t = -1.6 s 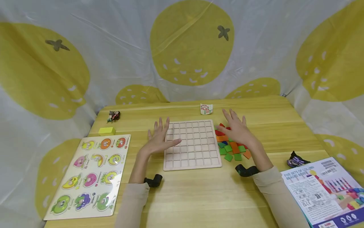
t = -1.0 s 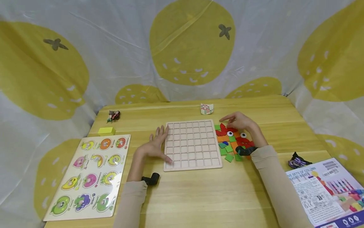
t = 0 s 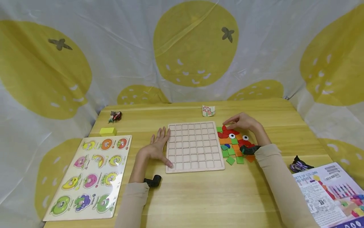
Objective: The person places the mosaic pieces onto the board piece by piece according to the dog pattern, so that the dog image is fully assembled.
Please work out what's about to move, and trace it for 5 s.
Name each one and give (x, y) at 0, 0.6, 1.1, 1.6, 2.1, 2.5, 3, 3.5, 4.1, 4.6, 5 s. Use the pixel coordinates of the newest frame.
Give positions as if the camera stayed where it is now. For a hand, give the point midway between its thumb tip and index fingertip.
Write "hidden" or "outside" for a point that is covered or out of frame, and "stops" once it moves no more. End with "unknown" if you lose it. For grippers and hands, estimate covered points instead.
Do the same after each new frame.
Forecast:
red quarter-circle tile: (225, 127) (228, 126) (225, 124) (187, 126) (178, 127) stops
orange square tile: hidden hidden hidden hidden hidden hidden hidden (236, 132) (237, 126) (199, 128) (188, 126)
right hand: (222, 126) (225, 125) (224, 125) (186, 126) (176, 126) (175, 127) (219, 124) (235, 131) (233, 127) (197, 127) (184, 127)

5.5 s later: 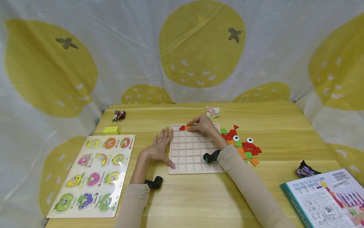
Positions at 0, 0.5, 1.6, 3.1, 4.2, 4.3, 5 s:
red quarter-circle tile: (233, 132) (233, 132) (230, 128) (194, 128) stops
right hand: (184, 128) (221, 124) (229, 128) (191, 129) (225, 132) (227, 133) (233, 134)

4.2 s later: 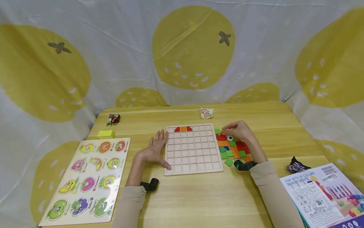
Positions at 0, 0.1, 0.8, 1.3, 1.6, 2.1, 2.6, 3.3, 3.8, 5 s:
round white eye tile: (230, 138) (230, 138) (231, 134) (230, 133) (230, 133) (191, 135) (178, 135) stops
right hand: (219, 132) (221, 133) (226, 134) (227, 134) (226, 134) (188, 136) (174, 136) (173, 136) (178, 133) (223, 133)

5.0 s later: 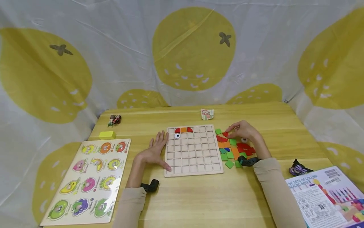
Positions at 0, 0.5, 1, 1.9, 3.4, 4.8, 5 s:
red quarter-circle tile: (226, 134) (226, 132) (213, 130) (171, 136) stops
green square tile: (218, 131) (218, 131) (218, 131) (218, 131) (223, 131) (171, 141) (171, 141)
right hand: (224, 135) (224, 133) (210, 132) (168, 136) (218, 132) (186, 135) (211, 134)

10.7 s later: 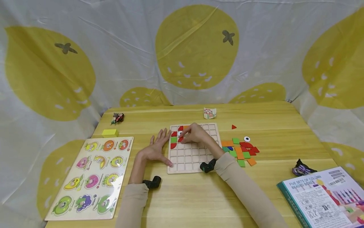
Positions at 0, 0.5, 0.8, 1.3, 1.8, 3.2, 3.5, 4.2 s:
small red triangle tile: (234, 127) (234, 127) (234, 127) (220, 126) (187, 133) stops
red quarter-circle tile: hidden hidden hidden hidden (244, 144) (244, 144) (244, 144) (242, 137)
right hand: (176, 140) (220, 126) (230, 126) (216, 128) (183, 134) (233, 141) (239, 142) (239, 139)

